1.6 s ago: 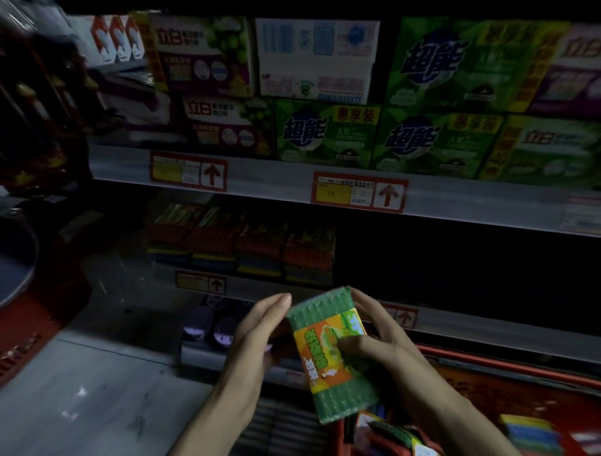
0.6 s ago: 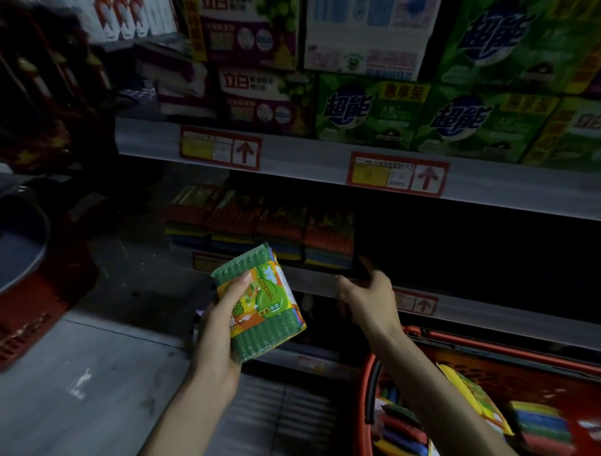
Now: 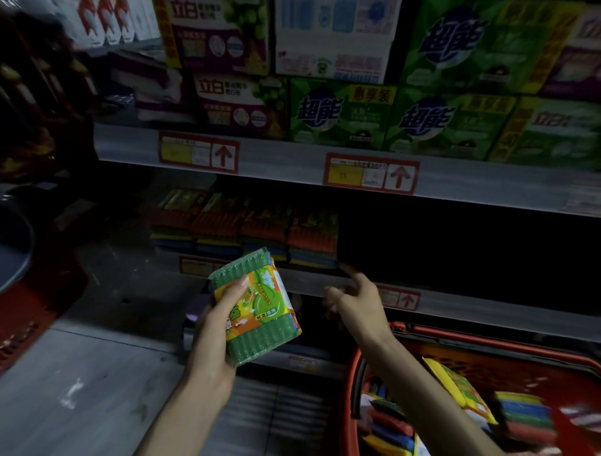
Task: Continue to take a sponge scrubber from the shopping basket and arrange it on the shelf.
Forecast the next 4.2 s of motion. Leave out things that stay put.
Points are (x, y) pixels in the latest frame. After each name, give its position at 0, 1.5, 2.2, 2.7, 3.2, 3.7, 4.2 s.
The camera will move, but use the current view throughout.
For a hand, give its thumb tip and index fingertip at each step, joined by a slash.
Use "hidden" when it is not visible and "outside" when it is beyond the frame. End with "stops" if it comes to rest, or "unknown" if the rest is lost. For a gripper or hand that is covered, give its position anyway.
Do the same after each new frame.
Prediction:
green-topped multicolour sponge pack: (255, 306) (373, 298) (405, 301) (395, 249) (375, 244) (364, 245) (364, 245)
left hand: (250, 283)/(253, 276) (374, 297)/(357, 292) (378, 334)/(390, 273) (377, 302)/(364, 265) (361, 287)/(341, 259) (356, 280)/(335, 254) (350, 278)/(339, 252)
right hand: (327, 288)/(340, 263) (411, 372)/(419, 318) (438, 316)/(422, 322) (409, 272)/(426, 271) (395, 270)/(397, 274) (389, 261)/(393, 270) (383, 256)/(390, 258)

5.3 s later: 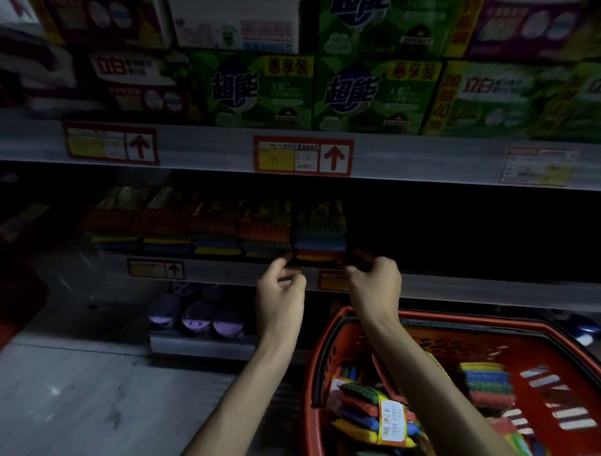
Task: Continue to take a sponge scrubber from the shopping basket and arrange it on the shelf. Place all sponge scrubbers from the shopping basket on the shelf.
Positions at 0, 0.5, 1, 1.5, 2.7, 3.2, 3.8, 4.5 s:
red-topped multicolour sponge pack: (385, 376) (385, 376) (385, 376) (385, 376) (456, 382) (435, 378) (418, 313) (417, 299)
red-topped multicolour sponge pack: (509, 437) (509, 437) (509, 437) (509, 437) outside (513, 443) (574, 422) (541, 452)
left hand: (298, 274)/(293, 253) (299, 274)/(296, 255) (302, 283)/(301, 263) (422, 388)/(424, 360) (478, 419)/(433, 357) (437, 352)/(427, 358) (410, 322)/(405, 315) (411, 309)/(392, 308)
right hand: (350, 264)/(350, 274) (349, 263)/(350, 253) (363, 272)/(365, 252) (535, 420)/(509, 377) outside outside/(509, 424) (593, 449)/(561, 351) outside/(505, 346)

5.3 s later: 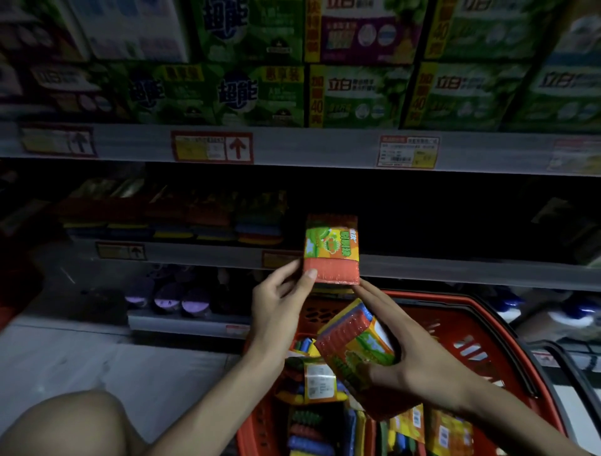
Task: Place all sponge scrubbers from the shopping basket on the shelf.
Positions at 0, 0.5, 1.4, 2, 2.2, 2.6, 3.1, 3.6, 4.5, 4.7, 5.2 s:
red-topped multicolour sponge pack: (332, 251) (327, 227) (314, 218) (308, 218) stops
red-topped multicolour sponge pack: (364, 355) (344, 313) (331, 292) (326, 289) (326, 289) (328, 289) (335, 289) (400, 291) (363, 248) (367, 248) (405, 251)
left hand: (315, 270)/(307, 255) (307, 266)/(297, 241) (305, 248)/(285, 230) (288, 250)/(276, 231) (285, 252)/(280, 232) (284, 250)/(286, 233) (290, 254)/(296, 238) (347, 272)/(346, 265) (364, 264)/(336, 255) (364, 263)/(341, 255) (346, 256)/(351, 249)
right hand: (358, 371)/(350, 285) (342, 323)/(344, 249) (324, 295)/(336, 233) (320, 292)/(331, 236) (320, 291)/(330, 236) (322, 290)/(333, 236) (330, 291)/(341, 233) (405, 295)/(392, 252) (396, 279)/(397, 286) (398, 274)/(397, 287) (443, 277)/(429, 285)

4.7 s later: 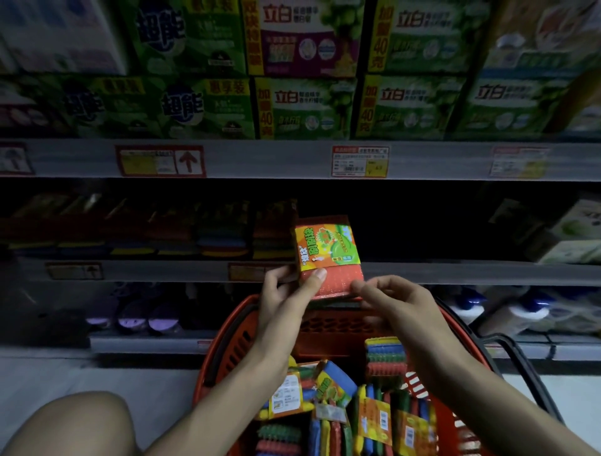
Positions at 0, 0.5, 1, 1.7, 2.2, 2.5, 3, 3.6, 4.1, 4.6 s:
red-topped multicolour sponge pack: (328, 258) (366, 260) (389, 257) (354, 236) (342, 227) (328, 226) (324, 226) stops
left hand: (324, 273)/(304, 265) (308, 267)/(313, 259) (316, 280)/(300, 269) (306, 282)/(291, 264) (304, 273)/(293, 257) (311, 265)/(296, 245) (304, 261)/(294, 242) (290, 261)/(282, 259) (284, 266)/(268, 245) (289, 291)/(283, 250)
right hand: (357, 283)/(359, 295) (401, 283)/(390, 292) (416, 275)/(403, 284) (378, 261)/(372, 265) (366, 239)/(362, 236) (350, 240)/(348, 236) (351, 238)/(346, 231) (346, 237)/(344, 231) (339, 255)/(351, 231) (339, 296)/(329, 247)

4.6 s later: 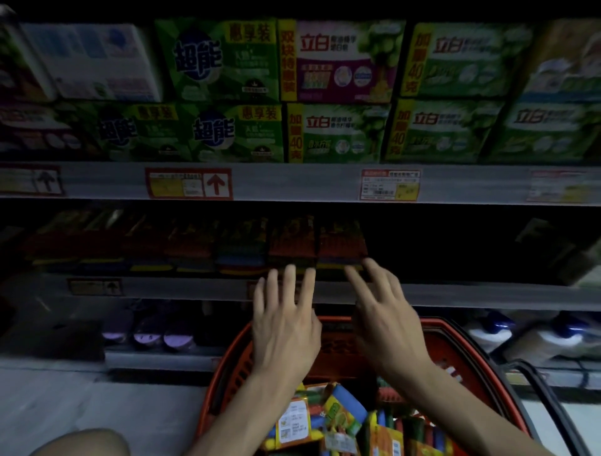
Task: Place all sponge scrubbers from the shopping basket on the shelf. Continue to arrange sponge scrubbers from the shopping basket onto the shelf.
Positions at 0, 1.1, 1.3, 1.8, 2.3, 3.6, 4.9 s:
yellow-topped multicolour sponge pack: (294, 420) (294, 420) (294, 420) (294, 420) (297, 416) (307, 395) (400, 312)
green-topped multicolour sponge pack: (340, 445) (340, 445) (340, 445) (340, 445) (340, 445) (387, 406) (530, 318)
left hand: (310, 314)/(305, 271) (311, 320)/(300, 283) (314, 322)/(306, 284) (329, 374)/(324, 330) outside/(301, 402) (308, 382)/(304, 387) (423, 345)/(372, 298)
right hand: (363, 320)/(352, 269) (350, 300)/(359, 271) (351, 299)/(363, 265) (400, 366)/(390, 327) outside/(354, 437) (417, 436)/(418, 404) outside/(547, 341)

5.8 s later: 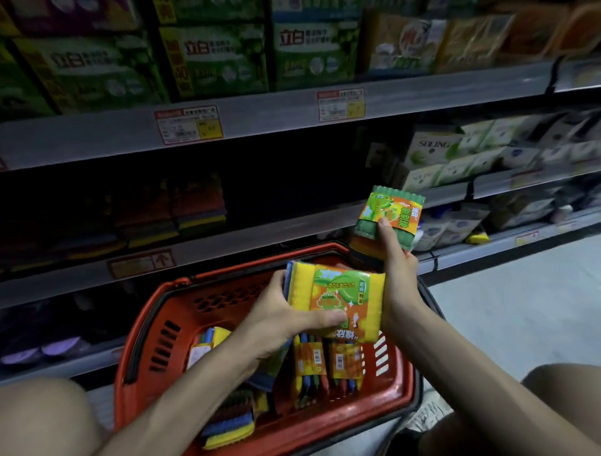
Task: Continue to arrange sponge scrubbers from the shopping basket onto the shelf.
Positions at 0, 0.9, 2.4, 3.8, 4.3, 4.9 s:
yellow-topped multicolour sponge pack: (334, 301) (304, 267) (259, 214) (252, 189) (238, 187) (241, 187)
green-topped multicolour sponge pack: (388, 224) (388, 212) (304, 300) (272, 276) (264, 275) (267, 276)
left hand: (346, 327)/(310, 278) (296, 278)/(294, 256) (255, 226)/(243, 231) (248, 224)/(235, 207) (240, 220)/(241, 226) (236, 234)/(226, 219)
right hand: (376, 218)/(383, 244) (380, 223)/(390, 231) (282, 249)/(289, 236) (261, 220)/(278, 202) (249, 225)/(258, 212) (250, 227)/(262, 207)

